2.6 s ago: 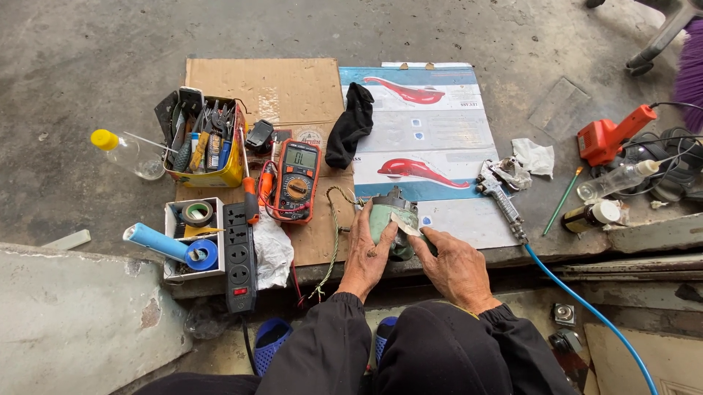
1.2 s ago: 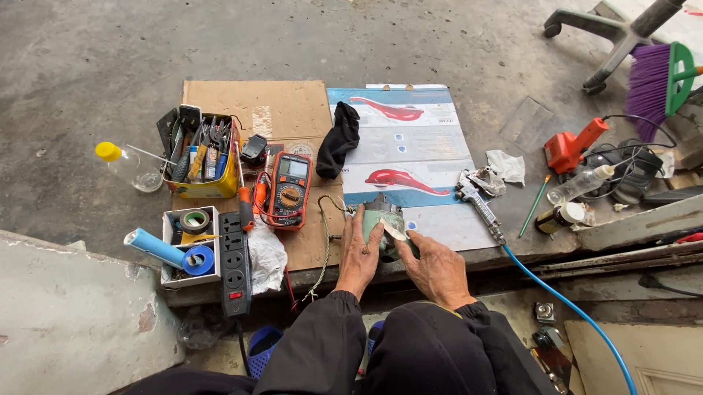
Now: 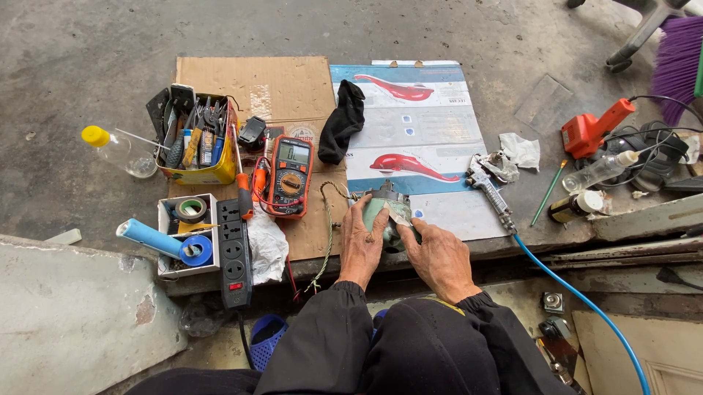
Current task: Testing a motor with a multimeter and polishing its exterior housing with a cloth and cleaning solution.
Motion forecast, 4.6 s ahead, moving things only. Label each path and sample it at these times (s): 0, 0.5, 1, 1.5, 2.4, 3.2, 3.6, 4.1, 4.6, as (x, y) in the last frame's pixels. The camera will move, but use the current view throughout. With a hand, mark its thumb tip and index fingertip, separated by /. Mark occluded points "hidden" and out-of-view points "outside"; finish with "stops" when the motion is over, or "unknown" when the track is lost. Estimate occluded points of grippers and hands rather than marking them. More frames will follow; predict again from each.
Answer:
green-handled scraper knife: (408, 224) (407, 224) (408, 227) (409, 226) (411, 226) (410, 224) (407, 230) (405, 228) (424, 221)
right hand: (402, 226)/(414, 222) (403, 225)/(414, 219) (403, 230)/(416, 225) (405, 228)/(416, 223) (405, 230)/(418, 225) (405, 224)/(416, 220) (405, 234)/(412, 228) (400, 231)/(409, 224) (421, 223)/(424, 218)

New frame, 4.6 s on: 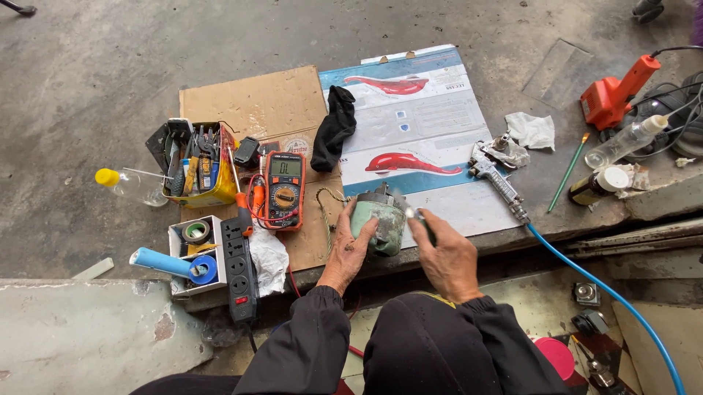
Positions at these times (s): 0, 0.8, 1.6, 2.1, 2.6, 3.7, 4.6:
green-handled scraper knife: (417, 218) (407, 239) (404, 229) (404, 234) (402, 231) stops
left hand: (375, 214)/(354, 197) (385, 221)/(352, 206) (390, 232)/(358, 202) (388, 224)/(360, 200) (385, 225)/(360, 202) (384, 225)/(359, 206) (382, 212)/(358, 202)
right hand: (412, 221)/(419, 214) (402, 246)/(407, 232) (400, 235)/(406, 225) (399, 239)/(406, 227) (401, 240)/(411, 223) (398, 239)/(410, 227) (393, 230)/(404, 221)

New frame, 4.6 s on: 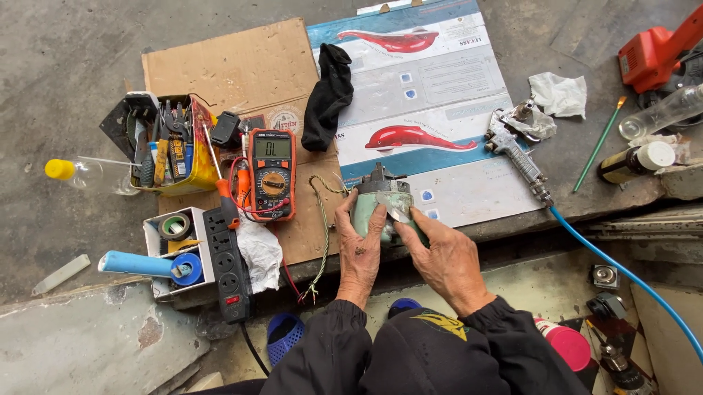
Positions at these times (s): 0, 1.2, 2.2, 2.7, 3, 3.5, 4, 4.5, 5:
green-handled scraper knife: (406, 222) (402, 216) (422, 229) (415, 230) (412, 225) (410, 221) (410, 218) (409, 216) (412, 225)
left hand: (385, 206)/(357, 190) (386, 204)/(358, 189) (382, 201)/(360, 177) (406, 220)/(363, 179) (403, 218)/(368, 180) (400, 218)/(374, 176) (400, 214)/(376, 177) (399, 206)/(376, 175) (398, 214)/(374, 176)
right hand: (398, 226)/(410, 212) (396, 219)/(411, 210) (422, 236)/(420, 229) (413, 234)/(417, 224) (411, 231)/(417, 225) (408, 229)/(416, 223) (407, 223)/(417, 218) (404, 222)/(414, 217) (407, 229)/(422, 212)

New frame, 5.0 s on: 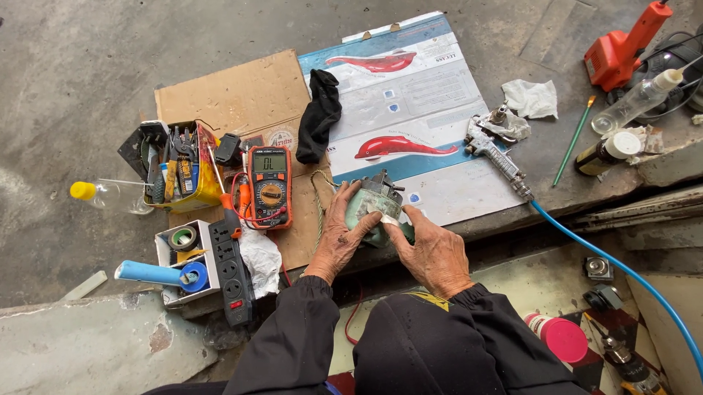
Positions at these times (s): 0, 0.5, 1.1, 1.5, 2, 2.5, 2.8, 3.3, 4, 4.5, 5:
right hand: (390, 226)/(405, 210) (390, 222)/(406, 211) (392, 222)/(408, 213) (390, 223)/(408, 214) (388, 217)/(405, 211) (387, 220)/(405, 213) (386, 219)/(405, 213) (383, 216)/(401, 211) (385, 211)/(404, 210) (387, 227)/(405, 224) (387, 224)/(405, 224)

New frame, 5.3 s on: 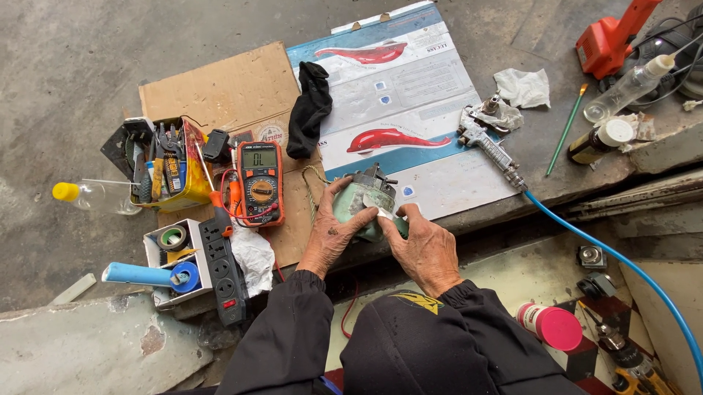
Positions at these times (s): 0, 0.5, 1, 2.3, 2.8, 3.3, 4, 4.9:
green-handled scraper knife: (390, 217) (391, 213) (390, 211) (390, 220) (391, 215) (391, 210) (543, 153) (408, 230)
left hand: (381, 210)/(353, 178) (381, 205)/(354, 179) (379, 201)/(354, 179) (372, 213)/(348, 174) (375, 206)/(351, 172) (377, 203)/(353, 171) (366, 215)/(352, 158) (368, 228)/(362, 177)
right hand: (384, 220)/(401, 219) (382, 216)/(401, 215) (379, 213)/(399, 214) (383, 223)/(393, 222) (383, 217)/(396, 214) (383, 211)/(396, 210) (534, 173)/(540, 151) (404, 236)/(408, 231)

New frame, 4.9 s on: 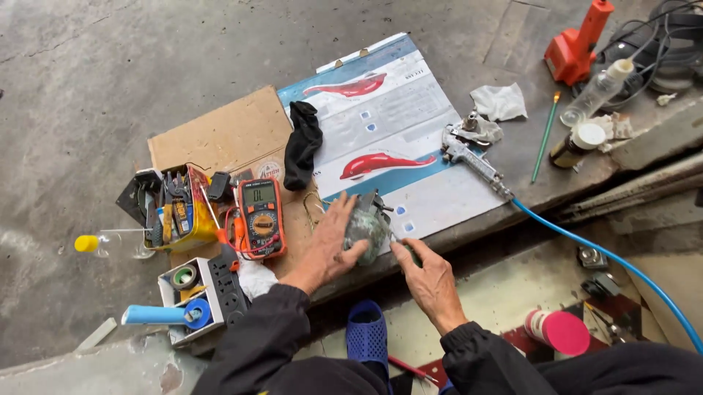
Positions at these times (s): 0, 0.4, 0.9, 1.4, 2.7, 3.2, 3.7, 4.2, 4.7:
green-handled scraper knife: (400, 244) (386, 242) (384, 237) (383, 235) (382, 230) (383, 231) (384, 237) stops
left hand: (363, 246)/(353, 197) (374, 244)/(354, 197) (373, 231)/(357, 193) (372, 228)/(356, 192) (370, 223)/(353, 199) (370, 219)/(353, 198) (370, 227)/(353, 199) stops
right hand: (396, 250)/(401, 244) (382, 249)/(393, 229) (374, 240)/(389, 228) (372, 236)/(389, 227) (370, 231)/(388, 226) (371, 229)/(387, 231) (373, 238)/(389, 229) stops

